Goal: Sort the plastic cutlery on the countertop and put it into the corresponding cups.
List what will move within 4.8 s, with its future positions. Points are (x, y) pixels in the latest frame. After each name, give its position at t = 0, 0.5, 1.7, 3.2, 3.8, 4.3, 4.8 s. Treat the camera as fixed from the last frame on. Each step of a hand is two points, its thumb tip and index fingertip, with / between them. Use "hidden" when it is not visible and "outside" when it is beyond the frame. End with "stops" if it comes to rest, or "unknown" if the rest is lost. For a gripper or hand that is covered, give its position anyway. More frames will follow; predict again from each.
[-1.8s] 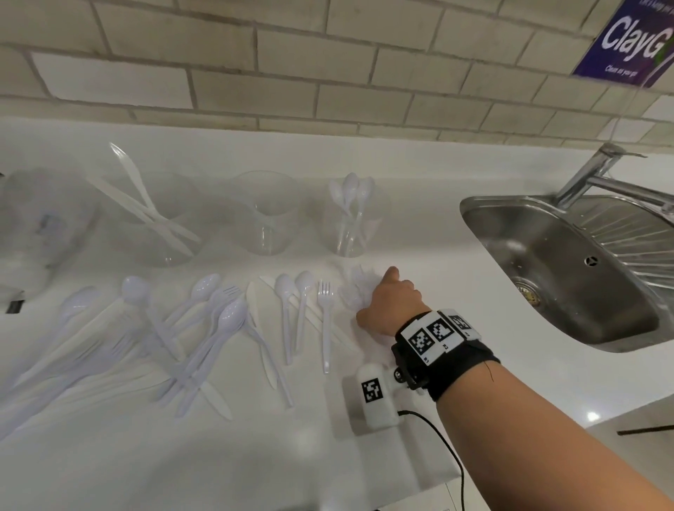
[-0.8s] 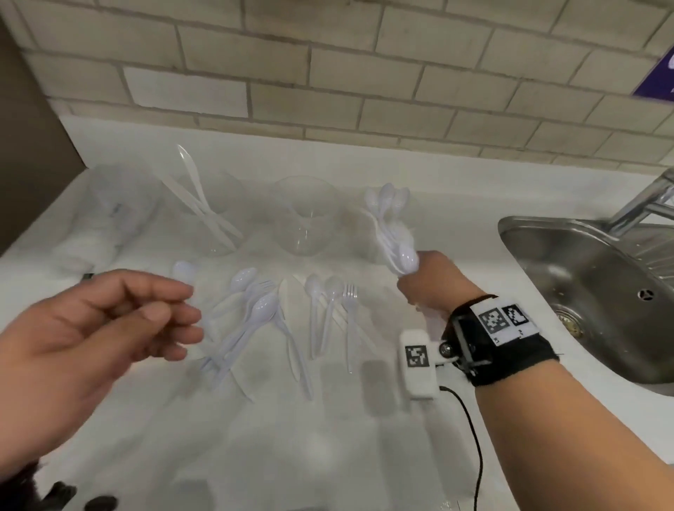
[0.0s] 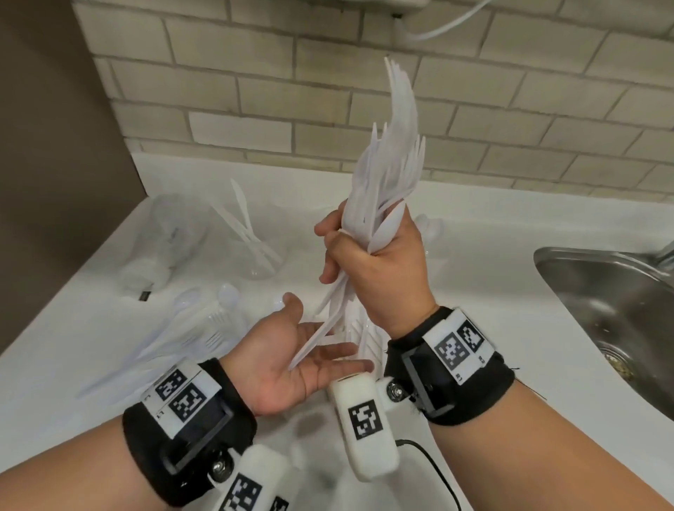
bunch of white plastic cutlery: (369, 205) (343, 234) (293, 273) (261, 251) (221, 268) (224, 261) (266, 270)
white plastic knife: hidden hidden (260, 262) (284, 289) (283, 164) hidden hidden
left hand: (300, 292)/(350, 334) (282, 277)/(342, 297) (325, 293)/(339, 283) (287, 255)/(293, 256) (256, 282)/(241, 288) (250, 278)/(246, 288) (290, 283)/(286, 267)
right hand: (335, 235)/(338, 222) (291, 267)/(314, 248) (266, 327)/(266, 311) (291, 253)/(293, 262) (291, 149)/(289, 151) (258, 173)/(262, 190) (265, 249)/(273, 239)

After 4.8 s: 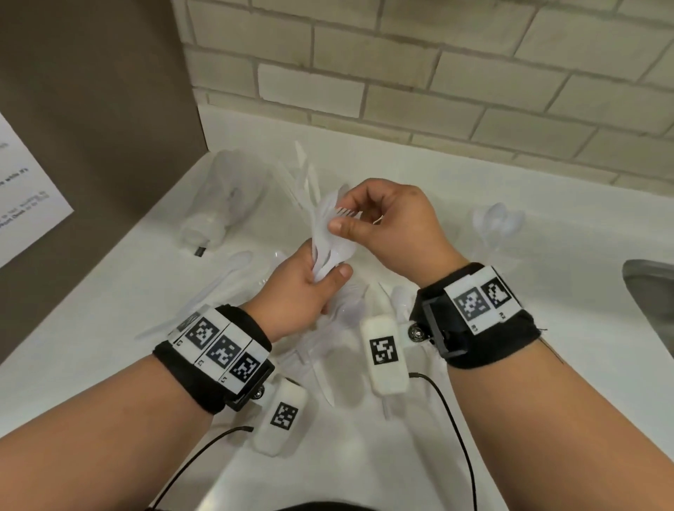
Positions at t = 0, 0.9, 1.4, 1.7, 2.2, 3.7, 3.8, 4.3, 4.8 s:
bunch of white plastic cutlery: (327, 244) (335, 248) (323, 234) (328, 241) (305, 225) (356, 251) (349, 250) (346, 225) (363, 222)
bunch of white plastic forks: hidden (367, 192) (409, 193) (379, 211) (396, 206) (416, 159) (469, 131) (447, 163) (398, 216)
left hand: (350, 262)/(348, 244) (345, 263)/(337, 273) (342, 253)/(361, 263) (341, 261)/(367, 276) (324, 241)/(345, 259) (358, 268)/(353, 281) (355, 265)/(354, 275) (350, 243)/(352, 271) (360, 237)/(366, 272)
right hand: (330, 222)/(342, 212) (393, 152)/(388, 153) (376, 179)/(388, 173) (346, 235)/(345, 227) (378, 196)/(377, 201) (381, 171)/(382, 167) (434, 127)/(440, 119) (413, 173)/(426, 168) (419, 155)/(426, 146)

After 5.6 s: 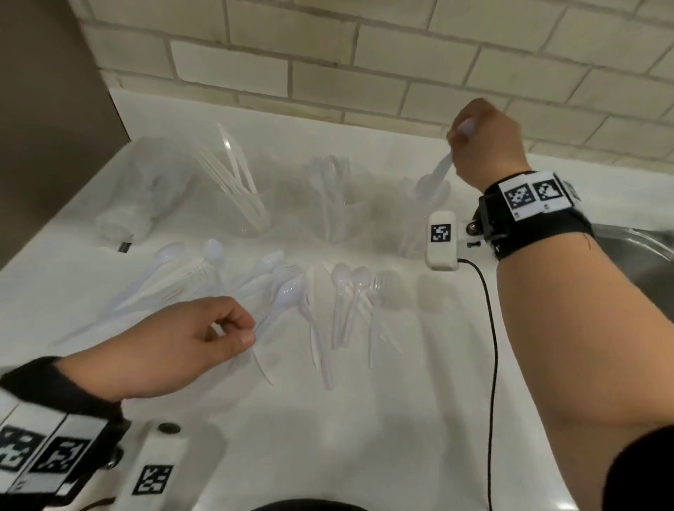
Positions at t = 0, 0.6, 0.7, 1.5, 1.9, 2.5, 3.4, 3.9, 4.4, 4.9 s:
bunch of white plastic cutlery: (448, 161) (415, 206) hidden hidden hidden hidden hidden hidden hidden hidden
bunch of white plastic cutlery: (311, 300) (311, 300) (307, 301) (304, 293) (286, 289) (290, 280) (324, 231) (331, 132) (307, 161) (303, 178)
left hand: (255, 335)/(256, 331) (270, 352)/(248, 297) (278, 342)/(260, 293) (278, 304)/(300, 290) (252, 305)/(271, 270) (274, 327)/(288, 311) (254, 259)/(268, 255) (270, 238)/(321, 275) (251, 222)/(301, 230) (249, 192)/(308, 215)
right hand: (461, 129)/(458, 126) (368, 290)/(401, 296) (358, 296)/(393, 314) (301, 329)/(326, 290) (310, 318)/(313, 286) (309, 298)/(315, 279) (324, 263)/(327, 250) (305, 159)/(300, 171) (272, 187)/(296, 167) (264, 218)/(271, 210)

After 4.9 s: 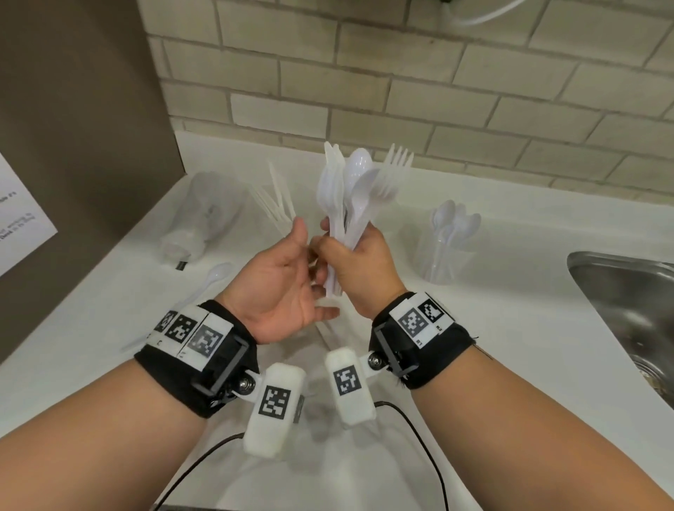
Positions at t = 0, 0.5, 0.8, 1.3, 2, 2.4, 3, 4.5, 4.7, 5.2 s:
bunch of white plastic cutlery: (350, 209) (307, 228) (286, 222) (304, 236) (310, 236) (306, 237) (296, 240) (277, 254) (287, 250) (295, 248)
bunch of white plastic knives: hidden hidden hidden hidden (343, 207) (361, 232) (361, 163) (286, 193) hidden hidden
white plastic spoon: hidden hidden hidden hidden hidden hidden hidden (309, 240) (353, 219) (337, 225)
left hand: (307, 219)/(353, 240) (326, 234)/(342, 243) (302, 238)/(295, 236) (299, 261)/(285, 244) (294, 265)/(291, 256) (282, 268)/(283, 252) (292, 269)/(284, 260) (287, 243)/(305, 247) (295, 244)/(310, 254) (296, 242)/(319, 253)
right hand: (315, 242)/(320, 235) (289, 281)/(286, 275) (310, 216)/(333, 210) (290, 221)/(312, 229) (367, 162)/(353, 196) (312, 207)/(332, 225) (390, 127)/(384, 134) (319, 209)/(307, 220) (363, 184)/(350, 181) (293, 232)/(306, 228)

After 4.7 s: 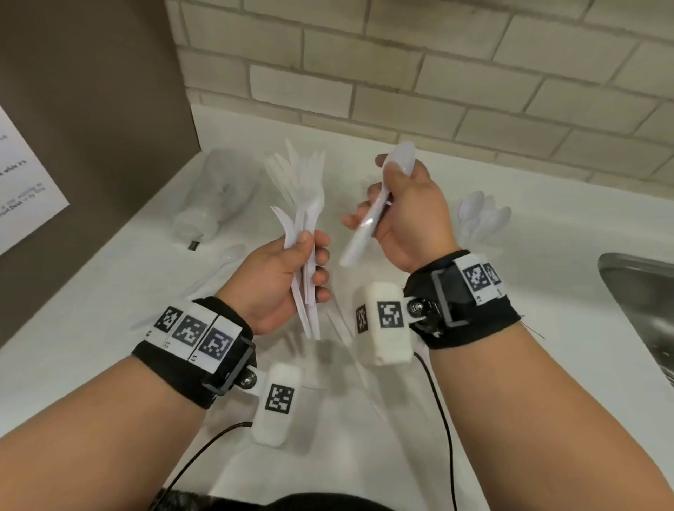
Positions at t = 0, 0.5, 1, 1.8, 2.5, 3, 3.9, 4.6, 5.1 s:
bunch of white plastic cutlery: (304, 237) (313, 235) (319, 224) (313, 220) (314, 212) (318, 210) (311, 217) (386, 251) (501, 178)
white plastic spoon: (377, 206) (359, 212) (344, 228) hidden hidden hidden hidden hidden hidden
bunch of white plastic forks: hidden hidden hidden (401, 156) (373, 154) (357, 170) (391, 211) stops
left hand: (313, 231)/(329, 243) (315, 228)/(338, 241) (326, 236)/(338, 228) (310, 247)/(308, 253) (312, 240)/(304, 239) (321, 230)/(313, 236) (314, 240)/(327, 240) (388, 288)/(399, 289) (363, 295)/(370, 281)
right hand: (390, 170)/(376, 165) (312, 218)/(326, 214) (334, 209)/(312, 232) (391, 159)/(405, 156) (358, 158)/(363, 159) (349, 168)/(353, 169) (397, 175)/(403, 157) (371, 222)/(371, 193) (512, 154)/(520, 127)

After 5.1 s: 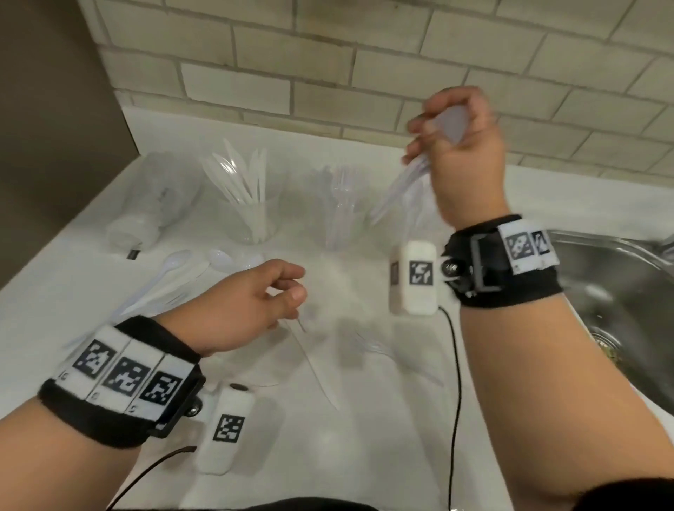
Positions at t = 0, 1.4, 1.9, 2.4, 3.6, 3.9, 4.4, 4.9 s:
bunch of white plastic cutlery: (421, 163) (401, 220) hidden hidden hidden hidden hidden hidden
white plastic fork: (398, 359) (313, 340) (293, 344) (297, 298) hidden hidden hidden hidden
bunch of white plastic cutlery: (179, 279) (179, 279) (179, 279) (156, 294) (156, 300) (149, 286) (165, 283) (170, 289)
left hand: (303, 288)/(311, 273) (201, 350)/(225, 343) (199, 340)/(212, 347) (184, 342)/(195, 338) (163, 316)/(168, 315) (173, 328)/(197, 321) (148, 288)/(151, 250) (164, 293)/(176, 272)
right hand: (429, 140)/(431, 114) (312, 337)/(317, 334) (303, 357)/(303, 344) (304, 282)/(301, 284) (199, 292)/(220, 297) (189, 329)/(215, 304) (225, 311)/(230, 283) (231, 308)/(232, 284)

